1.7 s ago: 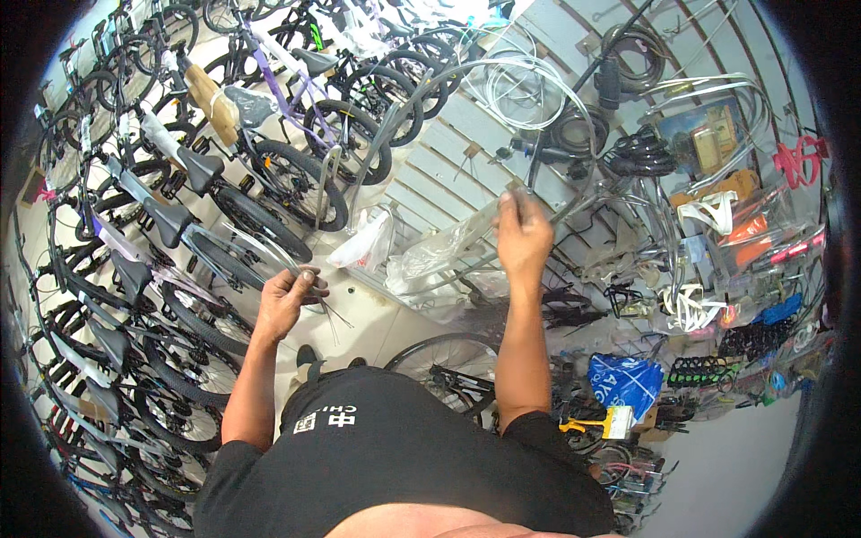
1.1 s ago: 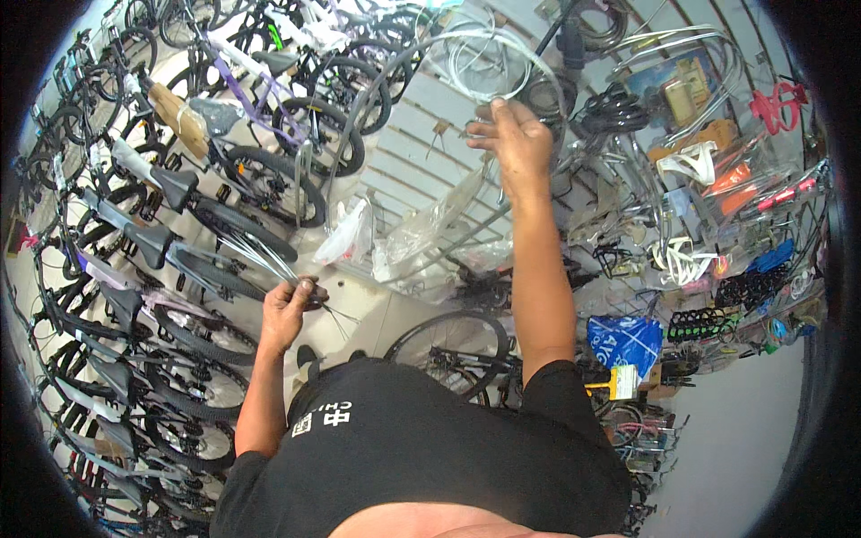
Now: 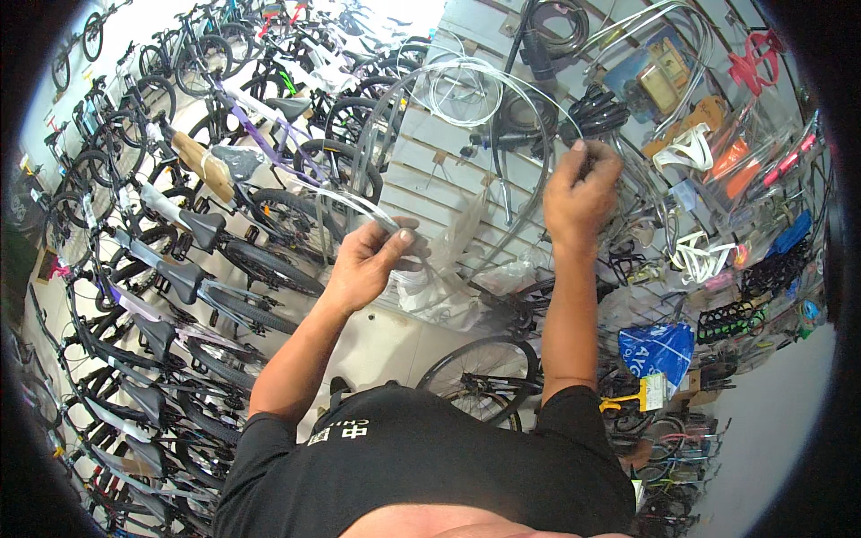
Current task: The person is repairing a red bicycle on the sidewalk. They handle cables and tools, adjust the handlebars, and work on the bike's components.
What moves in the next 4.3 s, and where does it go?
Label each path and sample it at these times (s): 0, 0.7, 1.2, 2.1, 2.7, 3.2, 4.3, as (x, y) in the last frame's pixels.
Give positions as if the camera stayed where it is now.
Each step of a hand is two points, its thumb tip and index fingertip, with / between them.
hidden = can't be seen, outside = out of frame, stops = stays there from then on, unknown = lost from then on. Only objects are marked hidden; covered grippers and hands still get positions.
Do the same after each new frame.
bundle of silver brake cables: (410, 78) (473, 138) (528, 110) (486, 95) (507, 107) stops
single silver inner brake cable: (558, 110) (531, 304) (506, 327) (515, 250) (518, 201) (530, 199) (421, 433)
left hand: (407, 235)/(417, 226) (456, 108)/(466, 120) (521, 34)/(518, 44) (481, 36)/(473, 44) (491, 50)/(466, 49) (476, 76)/(464, 71) (420, 474)/(408, 454)
right hand: (574, 146)/(585, 147) (594, 272)/(589, 273) (565, 323)/(564, 323) (463, 485)/(461, 487) (448, 522)/(446, 521) outside outside

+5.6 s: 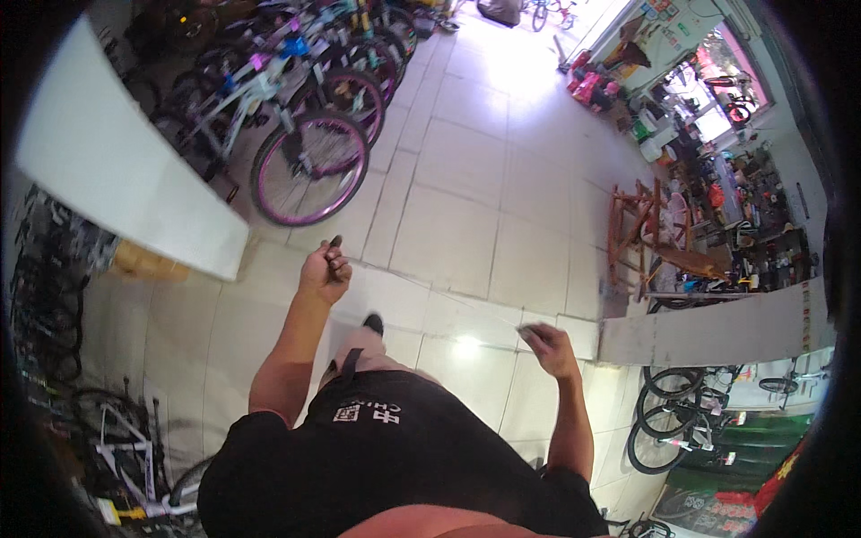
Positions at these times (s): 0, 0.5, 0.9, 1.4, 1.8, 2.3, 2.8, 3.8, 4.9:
single silver inner brake cable: (430, 303) (626, 172) (595, 97) (566, 48) (551, 26) (556, 2) outside outside outside
left hand: (327, 239)/(337, 238) (396, 83)/(397, 85) (387, 148)/(389, 147) (460, 138)/(462, 138) (461, 74)/(464, 71) (500, 2)/(504, 2) outside outside outside
right hand: (527, 335)/(524, 331) (665, 215)/(663, 220) (622, 98)/(623, 101) (584, 19)/(583, 21) (582, 6)/(582, 8) (629, 23)/(626, 22) outside outside outside

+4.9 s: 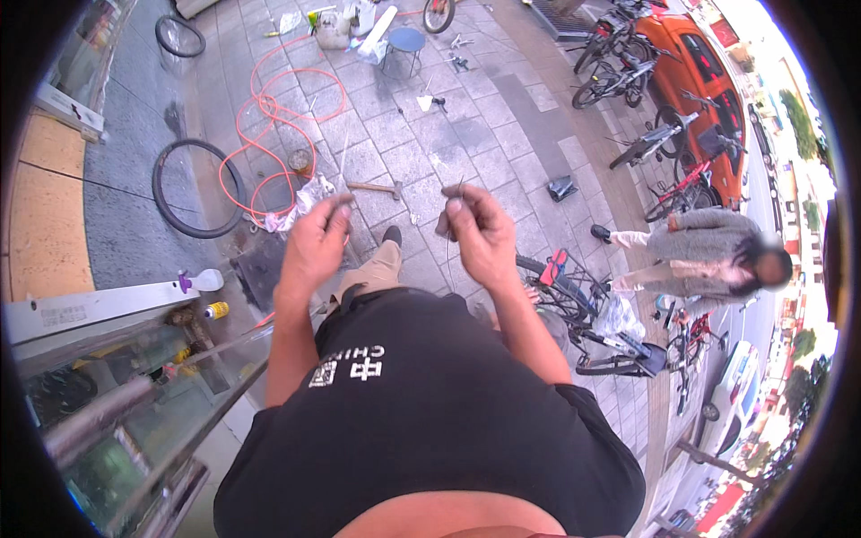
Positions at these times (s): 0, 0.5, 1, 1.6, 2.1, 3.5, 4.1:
single silver inner brake cable: (451, 249) (476, 83) outside outside (508, 0) (491, 17) (496, 5)
left hand: (345, 211)/(349, 203) (431, 62)/(432, 60) outside outside outside (488, 8)/(490, 11) outside
right hand: (452, 204)/(446, 193) (518, 82)/(514, 79) outside outside (508, 2)/(508, 6) (488, 7)/(486, 13) (495, 4)/(495, 7)

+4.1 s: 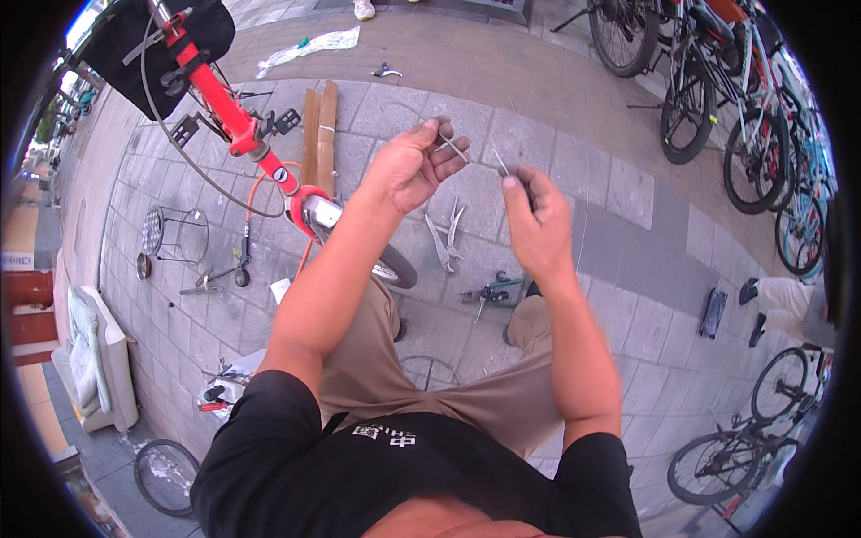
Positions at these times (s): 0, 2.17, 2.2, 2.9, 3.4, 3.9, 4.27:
single silver inner brake cable: (509, 175) (496, 195) (489, 185) (469, 174) (462, 164) (491, 192) (512, 233)
gray cable housing: (444, 139) (449, 134) (444, 129) (433, 146) (376, 115) (443, 142) (456, 165)
left hand: (431, 121)/(447, 123) (435, 116)/(448, 117) (439, 119)/(452, 119) (426, 126)/(436, 123) (369, 103)/(378, 100) (430, 129)/(446, 125) (454, 176)/(469, 178)
right hand: (508, 179)/(505, 174) (483, 194)/(487, 192) (478, 191)/(483, 190) (471, 194)/(476, 197) (484, 194)/(487, 199) (503, 220)/(508, 219) (551, 334)/(566, 317)

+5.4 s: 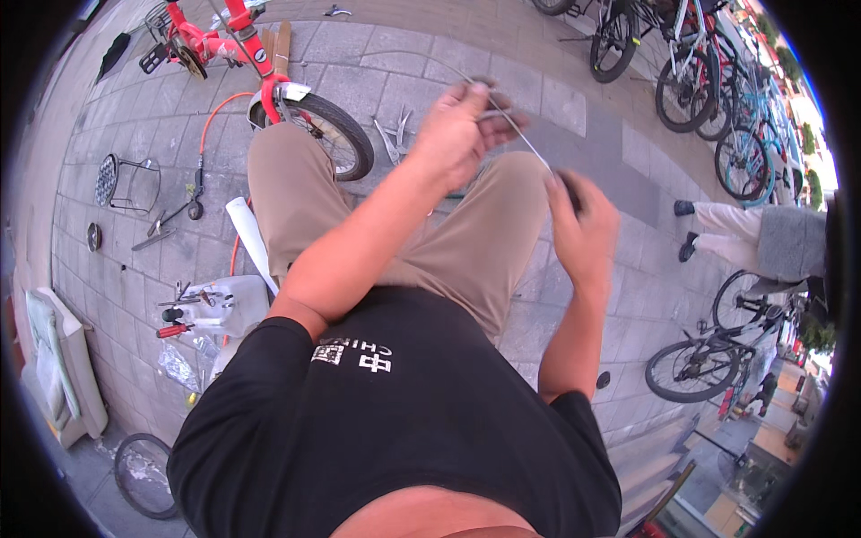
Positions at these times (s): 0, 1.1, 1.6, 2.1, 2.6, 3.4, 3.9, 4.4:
single silver inner brake cable: (538, 156) (565, 185) (553, 175) (529, 178) (511, 169) (512, 194) (539, 192) (531, 192)
gray cable housing: (478, 89) (489, 92) (507, 116) (504, 147) (476, 165) (455, 189) (470, 187) (464, 182)
left hand: (480, 86)/(494, 87) (495, 93)/(505, 95) (527, 129)/(539, 135) (505, 142)/(518, 148) (497, 176)/(502, 166) (459, 185)/(458, 185) (473, 186)/(463, 191) (469, 184)/(462, 185)
right hand: (563, 193)/(564, 187) (586, 232)/(587, 225) (558, 186)/(562, 181) (533, 189)/(535, 191) (515, 173)/(517, 176) (534, 200)/(535, 218) (542, 185)/(529, 210) (547, 198)/(557, 210)

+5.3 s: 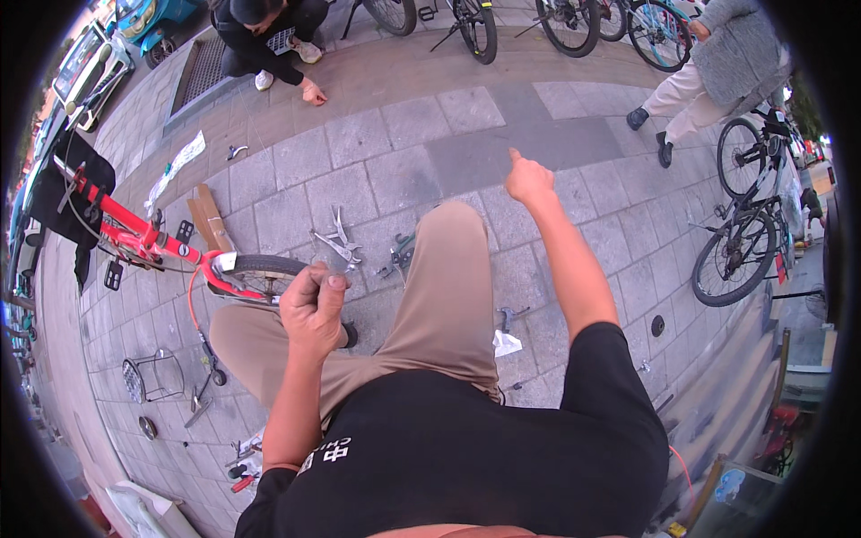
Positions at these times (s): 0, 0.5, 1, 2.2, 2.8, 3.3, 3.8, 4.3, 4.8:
single silver inner brake cable: (430, 204) (266, 279) (351, 194) (357, 215) (226, 308) (226, 299) (240, 278) (264, 245) (305, 238)
gray cable housing: (327, 272) (234, 292) (190, 371) (143, 354) (251, 336) (258, 327) (266, 299) (282, 303) (268, 363)
left hand: (336, 271)/(339, 284) (185, 300)/(214, 318) (80, 461)/(94, 466) (48, 404)/(43, 390) (229, 321)/(225, 275) (252, 324)/(261, 310) (260, 307)/(282, 300) (264, 307)/(298, 307) (175, 309)/(205, 308)
right hand: (517, 171)/(519, 152) (303, 283)/(283, 265) (373, 168)/(389, 165) (431, 163)/(439, 149) (236, 317)/(237, 312) (244, 312)/(242, 303) (234, 257)/(233, 249) (261, 193)/(258, 185) (241, 306)/(232, 277)

